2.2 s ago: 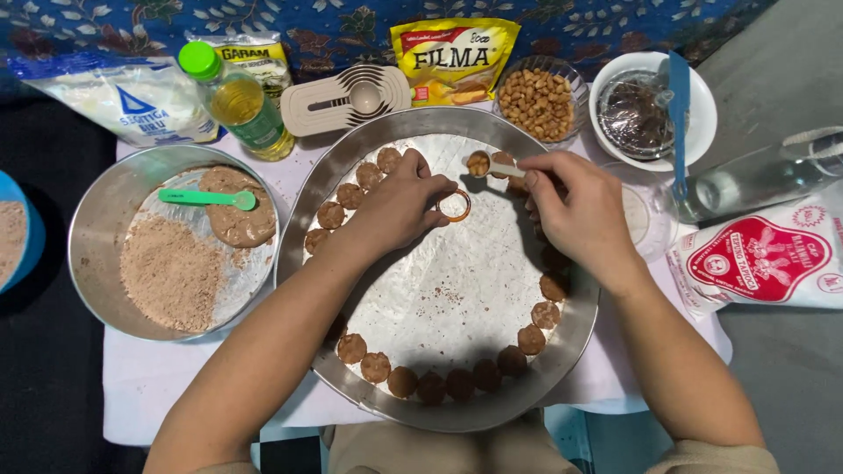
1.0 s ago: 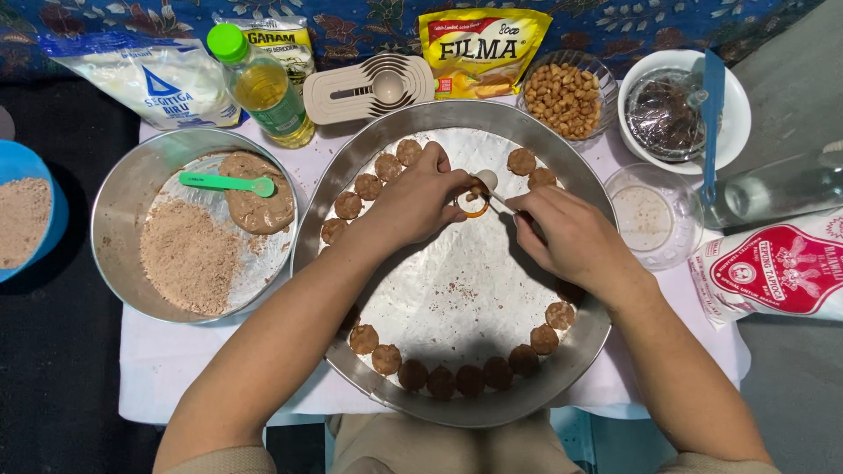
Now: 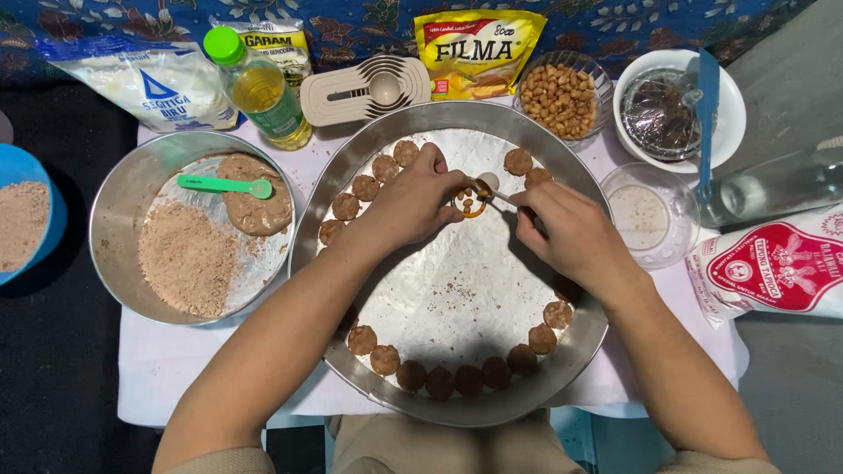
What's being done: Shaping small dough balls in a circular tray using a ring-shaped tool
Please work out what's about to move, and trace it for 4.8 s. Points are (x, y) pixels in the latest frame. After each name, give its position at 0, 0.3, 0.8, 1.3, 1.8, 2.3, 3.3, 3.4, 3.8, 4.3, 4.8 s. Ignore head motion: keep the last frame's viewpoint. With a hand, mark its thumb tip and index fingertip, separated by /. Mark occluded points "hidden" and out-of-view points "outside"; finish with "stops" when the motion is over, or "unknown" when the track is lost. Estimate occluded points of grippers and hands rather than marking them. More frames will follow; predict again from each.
small beige measuring spoon: (499, 195) (499, 195) (537, 141) (584, 118) stops
right hand: (520, 211)/(514, 205) (523, 209)/(518, 200) (570, 167)/(568, 155) (597, 135)/(604, 117) (489, 216)/(483, 204) (485, 208)/(482, 199) (493, 213)/(487, 207) (493, 212)/(489, 206) (494, 209)/(484, 199) (485, 217)/(483, 180) (482, 218)/(481, 184)

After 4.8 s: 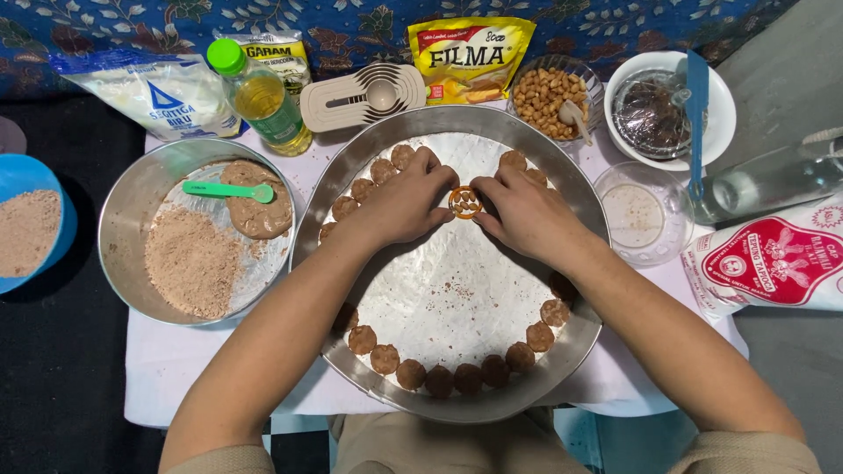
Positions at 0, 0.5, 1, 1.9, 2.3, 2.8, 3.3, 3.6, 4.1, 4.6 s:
left hand: (451, 216)/(452, 189) (449, 210)/(455, 173) (235, 193)/(236, 183) (274, 216)/(271, 213) (281, 229)/(277, 213) (284, 229)/(278, 229) (280, 227)/(277, 220) (286, 231)/(276, 232) (266, 224)/(259, 225) (292, 229)/(282, 224)
right hand: (477, 217)/(475, 184) (487, 202)/(483, 160) (539, 232)/(522, 205) (515, 251)/(499, 231) (522, 252)/(507, 233) (522, 253)/(508, 235) (512, 256)/(494, 237) (522, 254)/(507, 236) (518, 254)/(502, 236) (513, 255)/(495, 238)

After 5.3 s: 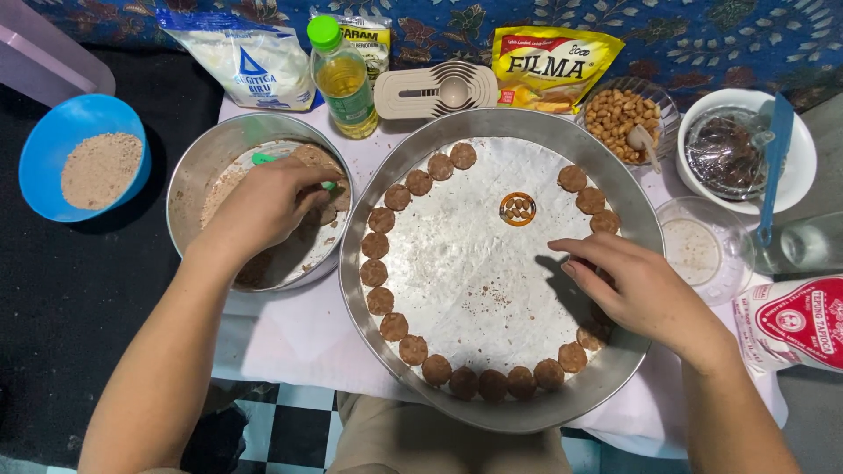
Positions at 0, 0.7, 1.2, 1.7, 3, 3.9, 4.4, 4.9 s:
small piece of brown dough: (325, 196) (321, 191) (328, 199) (330, 208) (531, 182) stops
left hand: (327, 195)/(342, 180) (325, 193)/(325, 186) (332, 200)/(327, 194) (336, 216)/(335, 211) (530, 193)/(533, 173) (533, 195)/(535, 181) (531, 200)/(531, 187) (536, 191)/(540, 177)
right hand: (569, 270)/(552, 250) (568, 269)/(551, 249) (567, 272)/(550, 252) (567, 272)/(550, 252) (546, 173)/(541, 156) (537, 186)/(539, 172) (540, 180)/(537, 167) (539, 190)/(540, 161)

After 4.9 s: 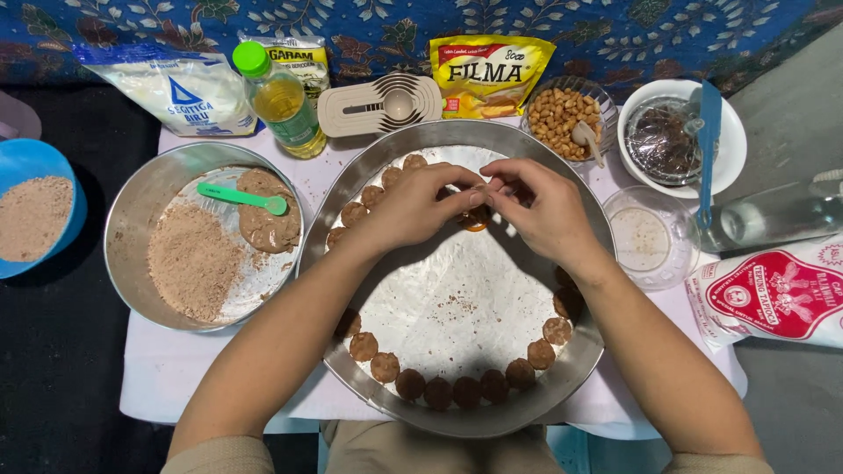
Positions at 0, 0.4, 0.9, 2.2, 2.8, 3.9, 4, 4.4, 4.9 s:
right hand: (487, 196)/(484, 168) (487, 195)/(488, 167) (485, 187)/(484, 161) (487, 188)/(483, 172) (494, 184)/(487, 171) (488, 191)/(492, 174) (488, 191)/(493, 177) (493, 189)/(494, 181) (491, 179)/(487, 174)

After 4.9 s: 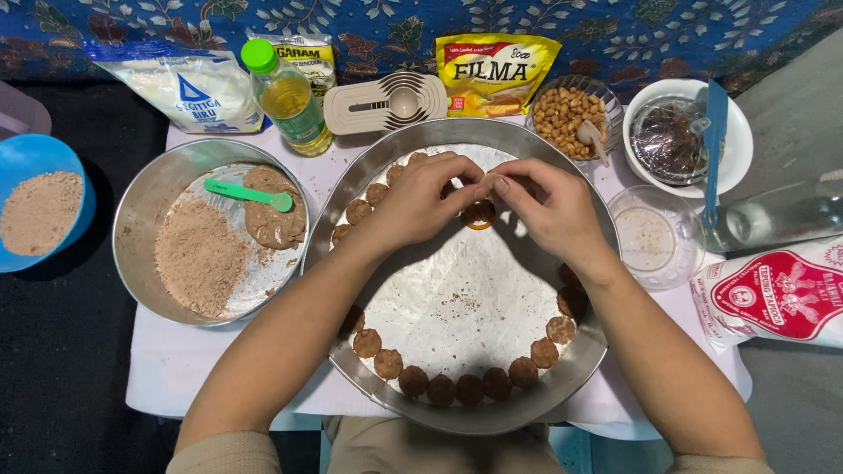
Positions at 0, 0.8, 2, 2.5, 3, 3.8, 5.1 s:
right hand: (496, 176)/(492, 172) (494, 183)/(488, 168) (497, 184)/(496, 173) (497, 186)/(488, 169) (496, 187)/(495, 172) (495, 196)/(494, 179) (491, 201)/(491, 172)

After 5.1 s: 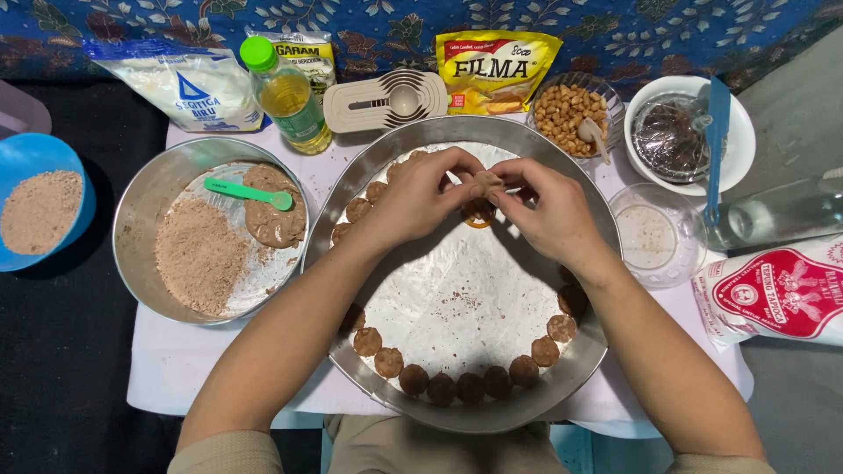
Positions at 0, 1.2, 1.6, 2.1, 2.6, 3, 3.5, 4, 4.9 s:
small piece of brown dough: (486, 182) (480, 207) stops
left hand: (479, 188)/(483, 169) (471, 206)/(468, 205) (470, 208)/(468, 209) (466, 207)/(469, 208) (466, 208)/(467, 198) (471, 217)/(469, 204) (471, 216)/(469, 199) (470, 225)/(468, 198) (470, 230)/(471, 200)
right hand: (491, 199)/(491, 170) (492, 206)/(486, 196) (491, 206)/(485, 200) (494, 204)/(486, 201) (496, 207)/(484, 198) (498, 207)/(486, 197) (504, 215)/(488, 201) (505, 215)/(490, 202) (510, 215)/(497, 203)

